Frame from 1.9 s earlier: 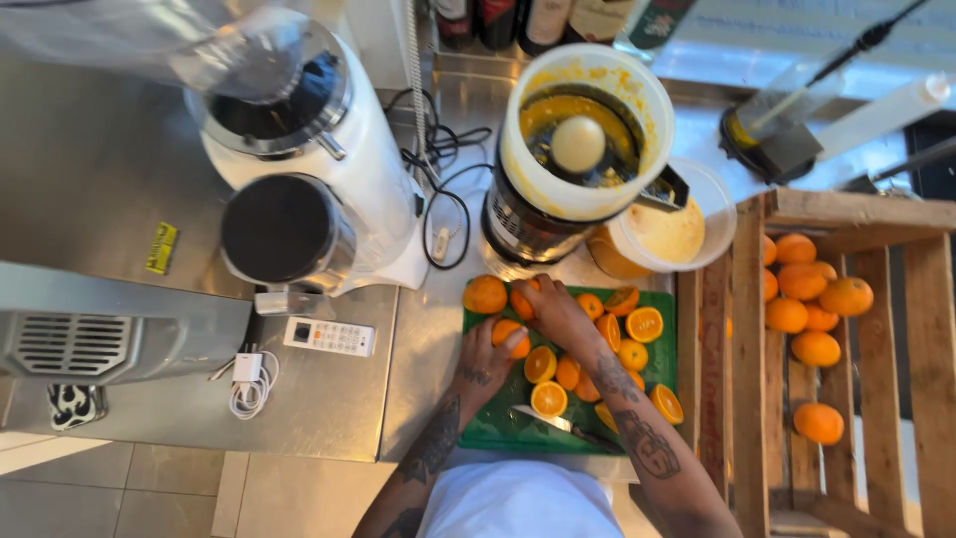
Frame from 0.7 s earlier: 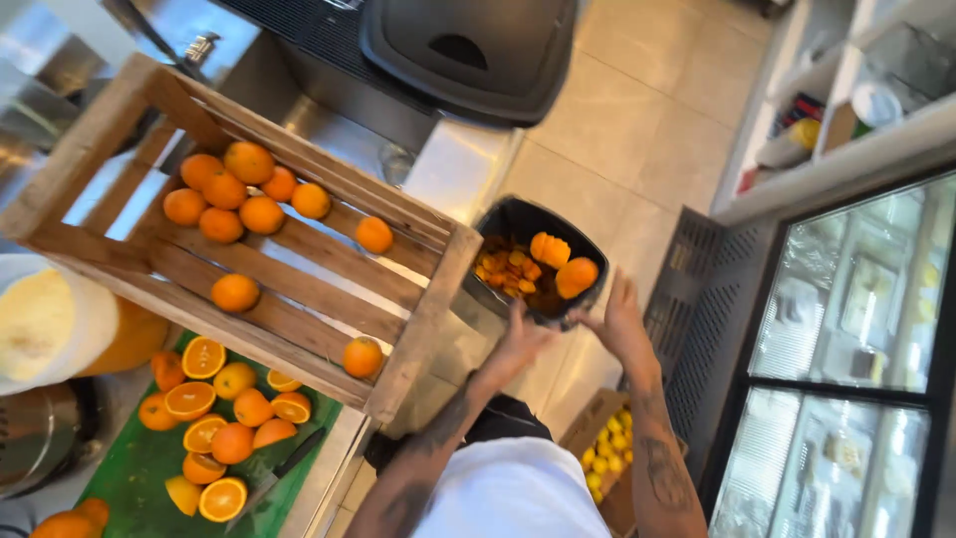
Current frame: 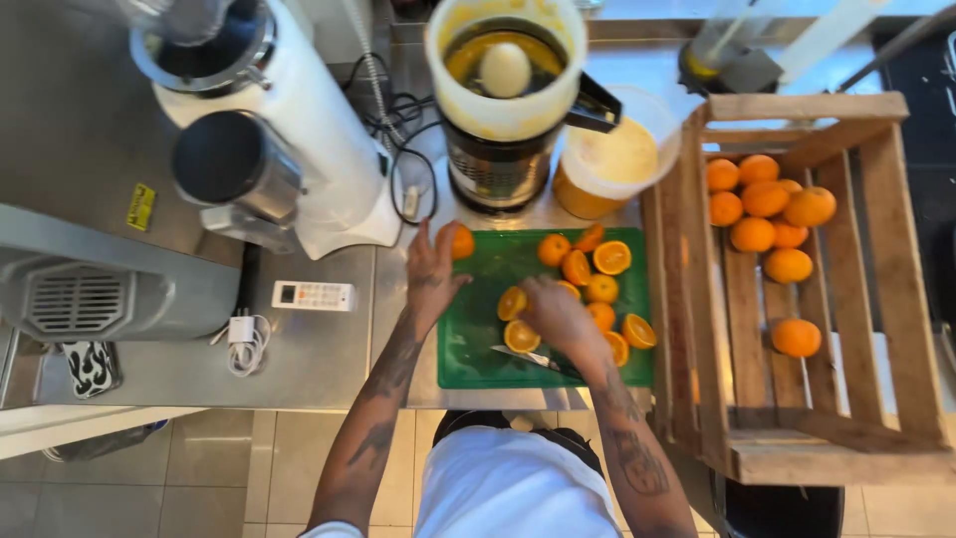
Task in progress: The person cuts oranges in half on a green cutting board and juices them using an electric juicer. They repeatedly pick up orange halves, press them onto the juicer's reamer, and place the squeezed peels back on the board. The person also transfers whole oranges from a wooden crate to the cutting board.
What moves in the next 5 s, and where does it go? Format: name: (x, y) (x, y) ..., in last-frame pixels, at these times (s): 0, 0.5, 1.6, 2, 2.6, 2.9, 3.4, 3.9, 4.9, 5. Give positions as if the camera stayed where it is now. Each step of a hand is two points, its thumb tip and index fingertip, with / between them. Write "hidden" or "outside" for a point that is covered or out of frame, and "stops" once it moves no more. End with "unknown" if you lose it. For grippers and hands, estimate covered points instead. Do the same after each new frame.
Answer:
stack of squeezed orange peels: (459, 241) (460, 236) outside hidden hidden hidden hidden hidden hidden hidden
orange half: hidden hidden (616, 376) (631, 387) outside (509, 15) (514, 45) (510, 45) (471, 252) (473, 245)
left hand: (469, 281)/(453, 224) (455, 247)/(457, 209) outside outside (463, 67)/(465, 32) (482, 3)/(488, 5) (506, 24)/(494, 22) (487, 26)/(486, 40) (500, 307)/(519, 280) (504, 294)/(520, 268)
right hand: (523, 314)/(525, 294) (557, 252)/(567, 238) (646, 415)/(664, 370) (677, 427)/(671, 379) outside (485, 29)/outside (497, 51)/(524, 12) (498, 31)/(518, 12) (463, 259)/(480, 232) (467, 246)/(486, 224)

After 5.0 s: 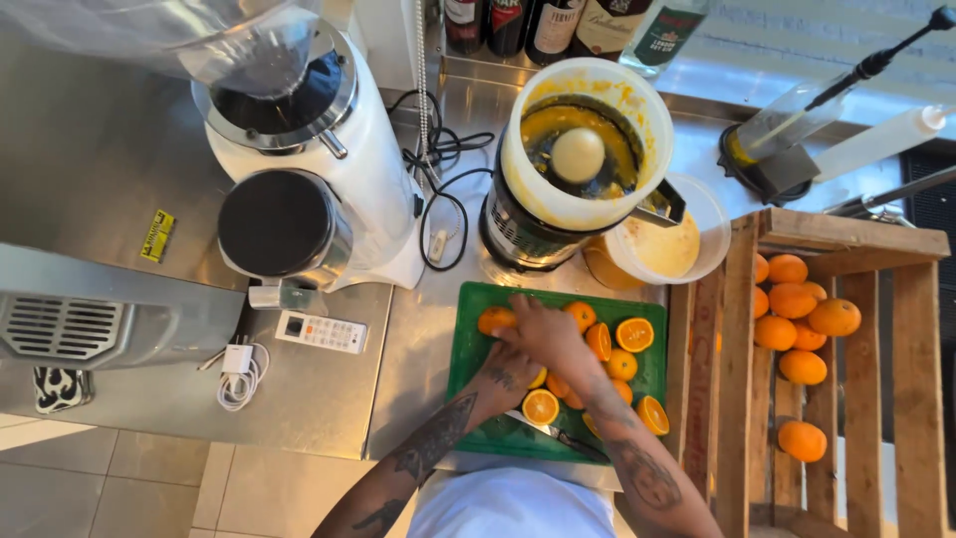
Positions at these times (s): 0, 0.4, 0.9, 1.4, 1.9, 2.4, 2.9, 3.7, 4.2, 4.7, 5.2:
yellowish orange half: (536, 377) (596, 256) (577, 144) (578, 140) (578, 141) (537, 242) (496, 321) stops
orange half: (539, 407) (539, 407) (539, 407) (539, 407) (539, 407) (539, 407) (543, 407) (611, 157) (581, 136) (577, 129) (579, 143)
left hand: (526, 380)/(546, 357) (616, 289)/(590, 235) (575, 138)/(583, 117) (574, 137)/(566, 138) (572, 138)/(562, 144) (476, 233)/(459, 206) (549, 434)/(539, 375) (628, 191)/(614, 121) (578, 127)/(571, 135) (575, 108)/(562, 115) (576, 121)/(557, 137)
right hand: (498, 333)/(518, 307) (572, 286)/(601, 235) (562, 173)/(600, 124) (573, 149)/(597, 116) (573, 141)/(597, 123) (549, 242)/(573, 232) (522, 325)/(551, 296) (595, 198)/(610, 132) (568, 154)/(598, 114) (570, 136)/(589, 107) (574, 149)/(596, 113)

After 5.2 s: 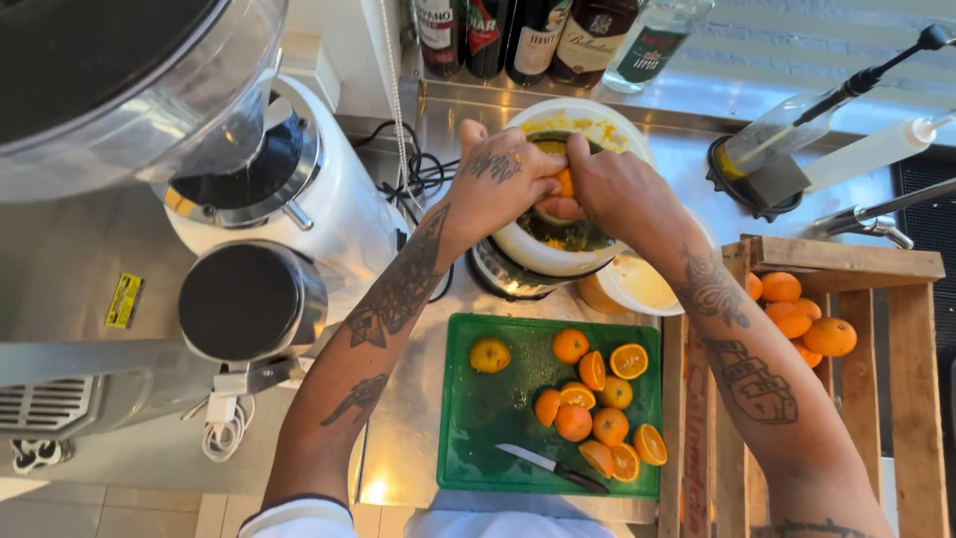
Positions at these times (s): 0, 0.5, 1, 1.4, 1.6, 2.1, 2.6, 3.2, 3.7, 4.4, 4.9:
orange half: (565, 182) (579, 174) (584, 173) (586, 171) (584, 172) (585, 174) (582, 176) (586, 178) (584, 179) (569, 187) (562, 194)
left hand: (559, 175)/(540, 192) (576, 180)/(572, 149) (584, 185)/(584, 146) (586, 185)/(589, 144) (588, 184)/(591, 145) (589, 185)/(592, 146) (590, 185)/(592, 148) (600, 191)/(597, 155) (594, 190)/(598, 156) (569, 193)/(551, 188) (565, 184)/(555, 186)
right hand: (559, 199)/(581, 161) (646, 171)/(654, 140) (653, 237)/(657, 224) (647, 235)/(655, 223) (649, 226)/(659, 223) (647, 226)/(664, 221) (645, 216)/(665, 218) outside outside (555, 167)/(591, 169) (559, 165)/(593, 170)

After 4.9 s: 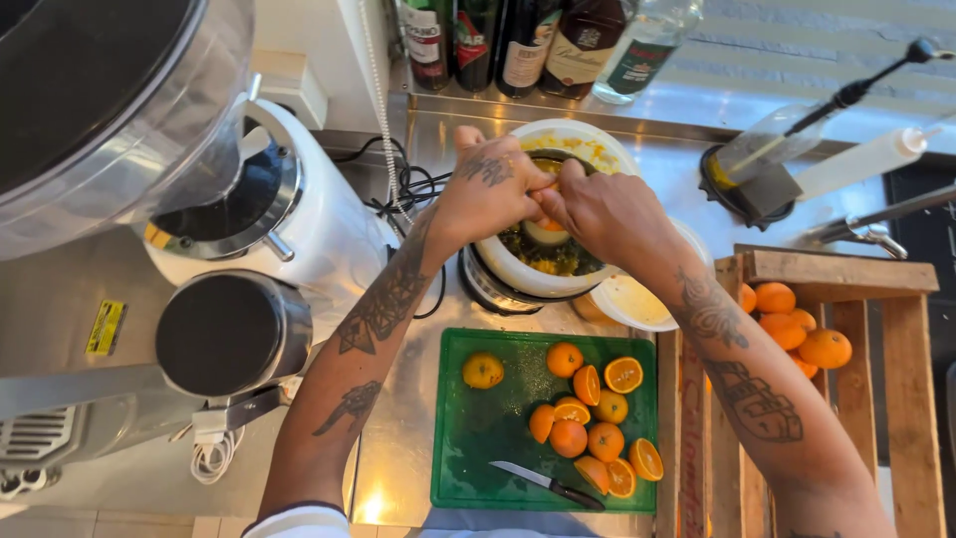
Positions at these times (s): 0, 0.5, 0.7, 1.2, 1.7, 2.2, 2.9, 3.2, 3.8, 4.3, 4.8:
orange half: (548, 217) (548, 211) (512, 257) (488, 371) stops
orange half: (563, 359) (563, 359) (563, 359) (561, 360) (595, 223) (551, 209) (549, 204) (539, 211) (513, 368) (521, 367) (521, 367)
left hand: (550, 210)/(539, 212) (558, 214)/(545, 206) (503, 295)/(496, 250) (486, 396)/(483, 373) (531, 278)/(534, 244) (548, 221)/(532, 225) (541, 207)/(529, 215) (526, 203)/(516, 218) (528, 460)/(537, 413) (553, 457)/(556, 394) (560, 455)/(568, 420)
right hand: (543, 192)/(579, 195) (554, 193)/(578, 184) (642, 261)/(659, 264) (552, 376)/(578, 355) (566, 263)/(625, 211) (536, 232)/(570, 187) (539, 215)/(570, 193) (538, 205)/(565, 194) (531, 371)/(531, 352) (586, 401)/(598, 405) (545, 430)/(583, 412)

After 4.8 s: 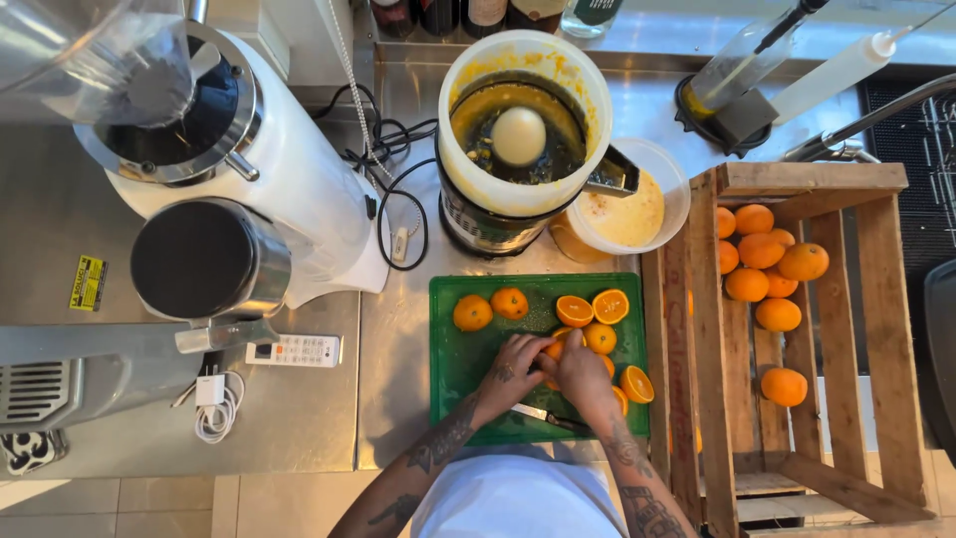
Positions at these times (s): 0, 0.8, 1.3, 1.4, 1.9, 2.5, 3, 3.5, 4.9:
orange half: (556, 351) (512, 109) (513, 114) (510, 115) (504, 121) (501, 297) (508, 305) stops
orange half: (536, 360) (536, 360) (536, 360) (536, 360) (536, 360) (536, 360) (553, 376) (559, 162) (507, 113)
left hand: (549, 377)/(554, 343) (504, 112)/(509, 80) (507, 111)/(488, 124) (500, 112)/(481, 126) (494, 118)/(486, 135) (535, 398)/(517, 352) (553, 397)/(546, 351) (518, 185)/(557, 122) (483, 107)/(474, 106)
right hand: (535, 358)/(571, 339) (505, 141)/(537, 91) (511, 132)/(532, 97) (515, 130)/(530, 97) (505, 124)/(531, 105) (489, 309)/(525, 281) (559, 361)/(581, 345) (535, 198)/(599, 127) (498, 122)/(527, 99)

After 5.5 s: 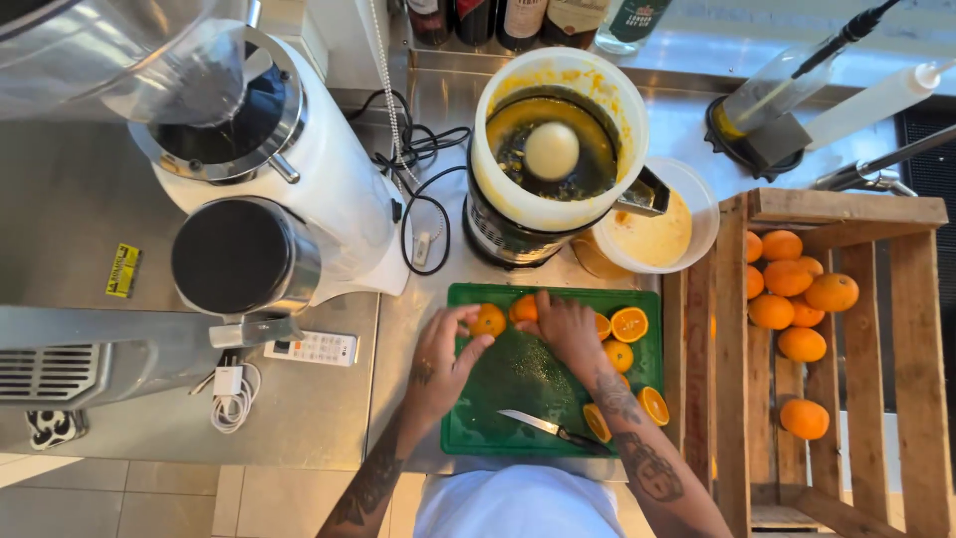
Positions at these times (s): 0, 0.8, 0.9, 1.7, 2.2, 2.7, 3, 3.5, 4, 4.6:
orange half: (600, 324) (589, 332) (592, 337) (546, 128) (537, 126) (537, 125) (536, 126) (545, 173) (487, 392) (487, 392)
orange half: (580, 354) (580, 354) (580, 354) (580, 354) (580, 354) (580, 354) (580, 354) (580, 354) (580, 354) (627, 272)
left hand: (492, 336)/(478, 307) (523, 358)/(516, 331) (528, 359)/(521, 333) (537, 141)/(540, 102) (543, 125)/(542, 112) (534, 131)/(526, 140) (529, 131)/(522, 148) (527, 178)/(541, 150) (476, 387)/(473, 349) (494, 318)/(494, 277)
right hand: (520, 325)/(547, 303) (570, 347)/(602, 315) (576, 349)/(607, 320) (528, 171)/(547, 100) (526, 160)/(562, 107) (531, 149)/(567, 112) (542, 146)/(561, 119) (557, 189)/(571, 148) (496, 398)/(532, 361) (588, 309)/(640, 229)

